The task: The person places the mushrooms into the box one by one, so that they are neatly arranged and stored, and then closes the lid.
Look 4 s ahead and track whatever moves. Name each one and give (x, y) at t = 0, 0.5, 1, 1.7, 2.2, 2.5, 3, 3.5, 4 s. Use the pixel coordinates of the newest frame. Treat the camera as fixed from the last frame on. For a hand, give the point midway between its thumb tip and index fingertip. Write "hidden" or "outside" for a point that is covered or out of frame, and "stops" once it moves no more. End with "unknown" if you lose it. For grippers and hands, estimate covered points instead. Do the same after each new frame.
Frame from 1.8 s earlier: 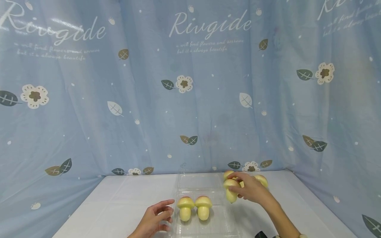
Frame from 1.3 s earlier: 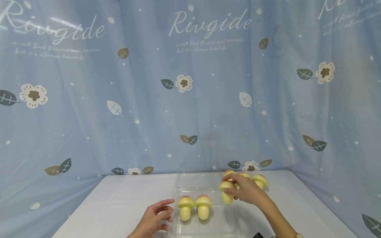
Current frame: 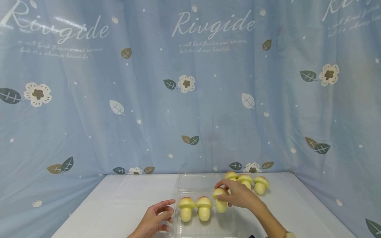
yellow mushroom with pink cap: (221, 200) (219, 202) (220, 204) (219, 204) (219, 204) (219, 204) (218, 206) (218, 208) (218, 209)
right hand: (215, 197) (214, 199) (214, 201) (214, 201) (214, 201) (214, 202) (217, 202) stops

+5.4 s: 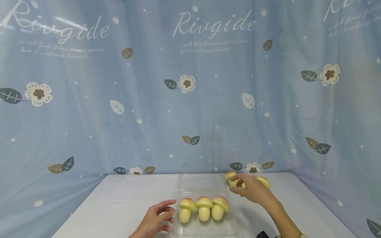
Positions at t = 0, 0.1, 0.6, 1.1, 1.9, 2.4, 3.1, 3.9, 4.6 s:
right hand: (230, 189) (231, 187) (239, 182) (244, 179) (254, 178) (258, 177) (258, 180) (259, 182) (261, 186)

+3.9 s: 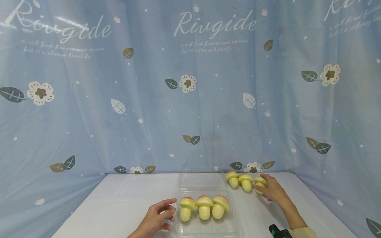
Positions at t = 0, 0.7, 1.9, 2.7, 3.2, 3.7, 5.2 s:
yellow mushroom with pink cap: (260, 185) (263, 189) (264, 190) (260, 184) (254, 182) (248, 181) (222, 196)
right hand: (259, 182) (262, 185) (261, 185) (256, 179) (250, 177) (242, 177) (215, 192)

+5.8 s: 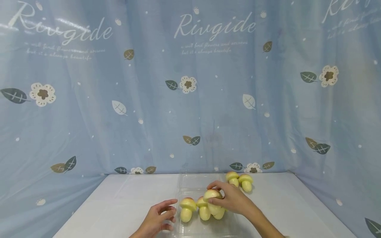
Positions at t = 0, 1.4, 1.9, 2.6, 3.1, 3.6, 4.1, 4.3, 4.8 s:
yellow mushroom with pink cap: (213, 201) (193, 207) (190, 212) (187, 218) (186, 221) (187, 223) stops
right hand: (207, 198) (186, 205) (184, 209) (180, 215) (181, 219) (183, 223) (184, 224) (185, 224) (186, 218)

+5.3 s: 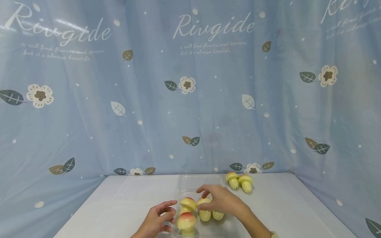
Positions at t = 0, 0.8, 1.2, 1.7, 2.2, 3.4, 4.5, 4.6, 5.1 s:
right hand: (195, 205) (216, 185) (227, 178) (239, 175) (247, 177) (245, 182) (245, 181) (243, 181) (239, 183)

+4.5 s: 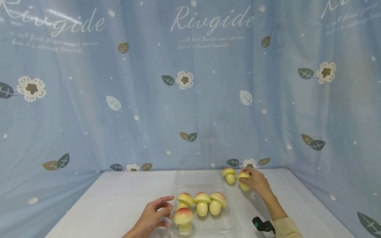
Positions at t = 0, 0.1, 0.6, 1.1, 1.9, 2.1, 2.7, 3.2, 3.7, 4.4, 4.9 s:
yellow mushroom with pink cap: (244, 180) (243, 180) (240, 182) (238, 183) (224, 188) (222, 191) (214, 201) (208, 210) (204, 216) (205, 219) (204, 220)
right hand: (242, 177) (240, 177) (236, 179) (233, 179) (218, 184) (216, 187) (208, 198) (202, 207) (198, 213) (201, 216) (203, 217)

